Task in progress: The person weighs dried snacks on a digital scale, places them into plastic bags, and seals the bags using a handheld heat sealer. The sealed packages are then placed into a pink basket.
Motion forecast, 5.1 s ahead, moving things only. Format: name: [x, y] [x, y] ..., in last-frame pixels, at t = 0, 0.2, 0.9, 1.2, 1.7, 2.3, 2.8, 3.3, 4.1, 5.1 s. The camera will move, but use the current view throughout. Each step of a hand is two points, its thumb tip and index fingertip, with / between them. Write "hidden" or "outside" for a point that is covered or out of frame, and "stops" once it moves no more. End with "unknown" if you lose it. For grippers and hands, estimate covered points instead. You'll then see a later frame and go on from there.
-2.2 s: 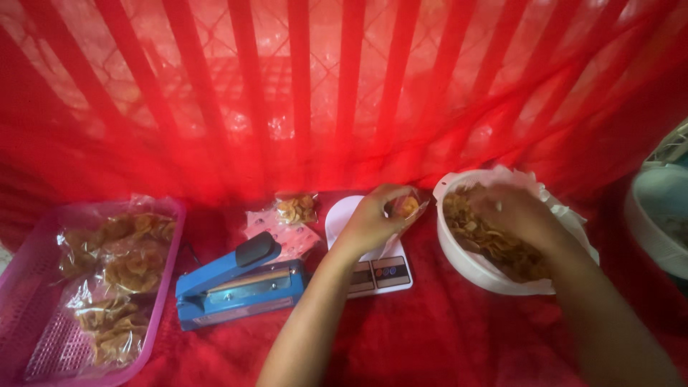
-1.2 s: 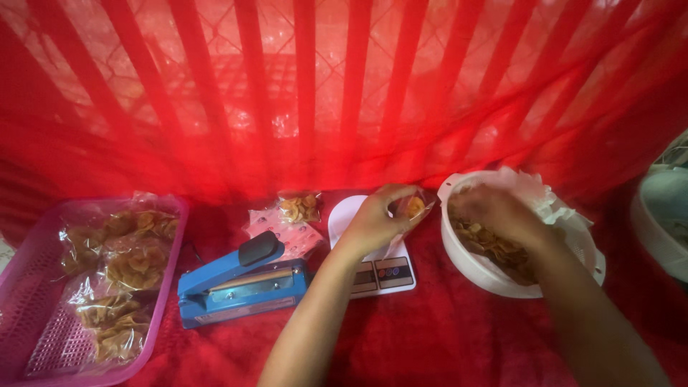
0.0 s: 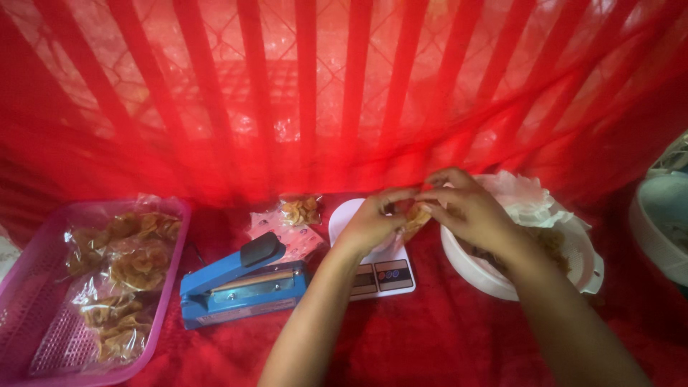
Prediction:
small clear plastic bag of chips: [413, 220] [410, 221] [394, 219] [398, 219] [407, 220] [405, 231] [405, 240] [400, 225] [407, 235] [380, 221]
left hand: [409, 219]/[419, 193] [406, 211]/[416, 190] [396, 210]/[399, 201] [396, 216]/[403, 202] [402, 217]/[413, 201] [407, 229]/[419, 207] [410, 231]/[418, 225] [403, 216]/[410, 195] [406, 231]/[416, 210] [377, 213]/[378, 210]
right hand: [425, 212]/[417, 200] [425, 217]/[418, 208] [436, 206]/[429, 200] [456, 223]/[449, 214] [462, 228]/[454, 223] [449, 202]/[445, 201] [422, 221]/[418, 215] [456, 224]/[451, 220] [468, 209]/[468, 208] [402, 238]/[393, 225]

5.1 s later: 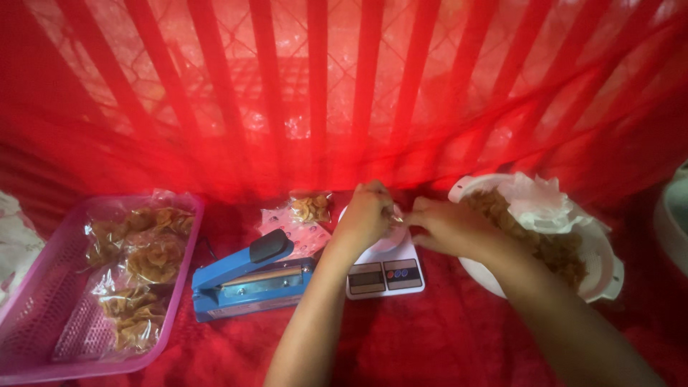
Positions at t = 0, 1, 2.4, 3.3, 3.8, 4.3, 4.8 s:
small clear plastic bag of chips: [393, 224] [378, 226] [386, 230] [388, 228] [386, 234] stops
left hand: [390, 215]/[391, 212] [362, 224]/[373, 226] [376, 233]/[384, 234] [377, 226]/[380, 226] [374, 236]/[384, 231] [369, 235]/[377, 229] [383, 234]/[384, 225]
right hand: [415, 241]/[406, 228] [398, 240]/[392, 230] [470, 216]/[468, 213] [387, 238]/[392, 236] [401, 244]/[398, 236] [432, 230]/[427, 222] [476, 212]/[472, 209]

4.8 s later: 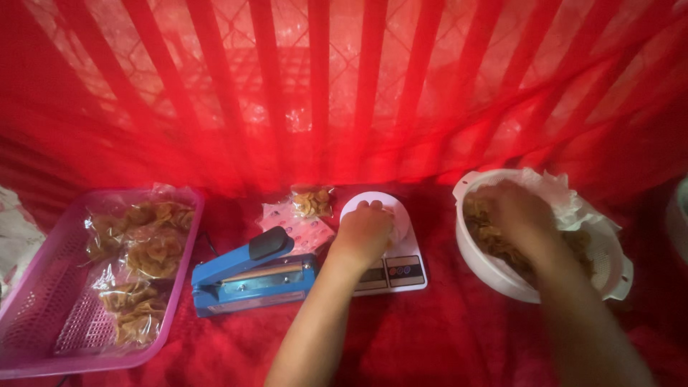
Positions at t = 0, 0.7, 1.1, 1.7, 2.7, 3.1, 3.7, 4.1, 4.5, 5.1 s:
small clear plastic bag of chips: [391, 230] [391, 232] [390, 232] [389, 229] [386, 222] [395, 239] [391, 235] [395, 235] [402, 240] [389, 230]
left hand: [386, 229]/[387, 220] [379, 235]/[388, 230] [376, 238]/[389, 232] [378, 233]/[387, 223] [375, 222]/[376, 218] [384, 233]/[382, 228] [382, 242]/[385, 231] [383, 234]/[388, 222] [385, 237]/[384, 215] [360, 219]/[362, 216]
right hand: [483, 207]/[479, 204] [482, 210]/[479, 208] [483, 215]/[479, 213] [495, 205]/[491, 202] [393, 245]/[387, 230] [408, 257]/[395, 242] [386, 297]/[385, 292] [454, 226]/[452, 215] [415, 260]/[404, 248] [409, 219]/[415, 215]

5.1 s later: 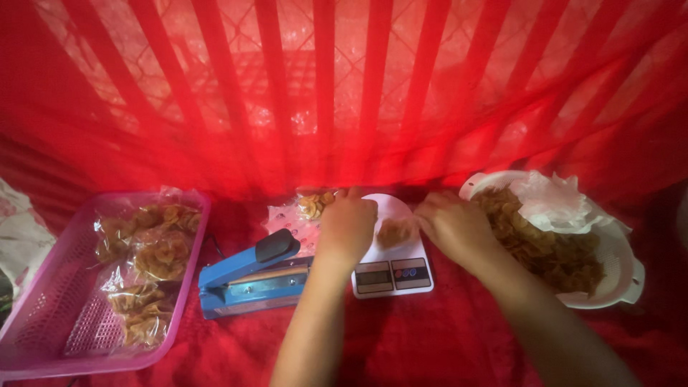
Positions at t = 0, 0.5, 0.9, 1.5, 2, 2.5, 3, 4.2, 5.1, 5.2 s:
small clear plastic bag of chips: [394, 231] [405, 204] [382, 195] [387, 206] [383, 213] [378, 216] [373, 219] [378, 227] [244, 286] [244, 287]
left hand: [366, 219]/[368, 217] [390, 198]/[392, 192] [367, 171]/[351, 147] [365, 192]/[375, 198] [378, 221]/[380, 214] [359, 207]/[365, 207] [350, 208]/[358, 209] [348, 208]/[358, 208] [243, 307]/[238, 284] [244, 305]/[238, 283]
right hand: [415, 220]/[420, 217] [429, 191]/[426, 177] [404, 181]/[395, 179] [404, 186]/[397, 183] [395, 190]/[391, 190] [391, 194]/[384, 193] [391, 195]/[382, 194] [391, 198]/[380, 194] [268, 295]/[248, 291] [271, 297]/[251, 294]

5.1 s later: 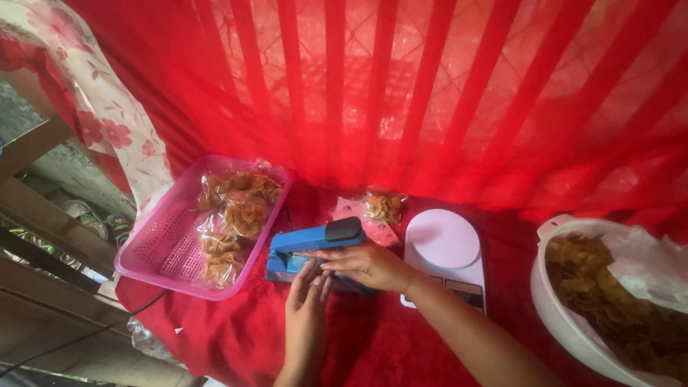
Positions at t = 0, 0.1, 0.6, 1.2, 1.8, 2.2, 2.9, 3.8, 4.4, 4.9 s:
small clear plastic bag of chips: [320, 261] [320, 262] [325, 262] [322, 263] [320, 263] [338, 262] [326, 245] stops
left hand: [316, 279]/[314, 259] [317, 278]/[314, 258] [323, 278]/[315, 263] [329, 272]/[316, 262] [327, 272]/[312, 260] [332, 273]/[311, 260] [336, 275]/[310, 262] [319, 268]/[325, 278] [324, 271]/[330, 281] [329, 266]/[335, 271]
right hand: [340, 274]/[325, 266] [341, 276]/[325, 269] [358, 278]/[337, 270] [339, 268]/[316, 251] [339, 266]/[316, 251] [356, 240]/[341, 218] [354, 260]/[341, 240] [357, 260]/[342, 248] stops

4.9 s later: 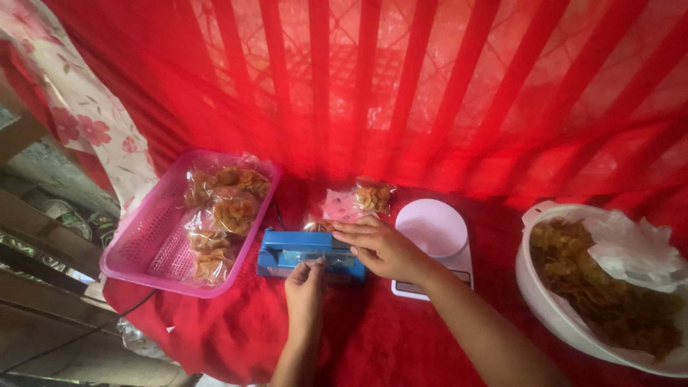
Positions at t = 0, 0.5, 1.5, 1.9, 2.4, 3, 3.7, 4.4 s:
small clear plastic bag of chips: [316, 235] [326, 248] [354, 250] [410, 235] [410, 239] [410, 240] [414, 243] [416, 244]
left hand: [318, 258]/[325, 264] [319, 249]/[325, 256] [351, 245]/[357, 245] [391, 227]/[380, 220] [385, 223]/[388, 232] [385, 225]/[386, 228] [390, 226]/[393, 230] [391, 228]/[395, 233]
right hand: [352, 252]/[332, 236] [338, 230]/[321, 219] [368, 245]/[360, 236] [428, 213]/[415, 217] [434, 224]/[425, 226] [444, 212]/[431, 220] [445, 217]/[437, 222] [443, 220]/[437, 219]

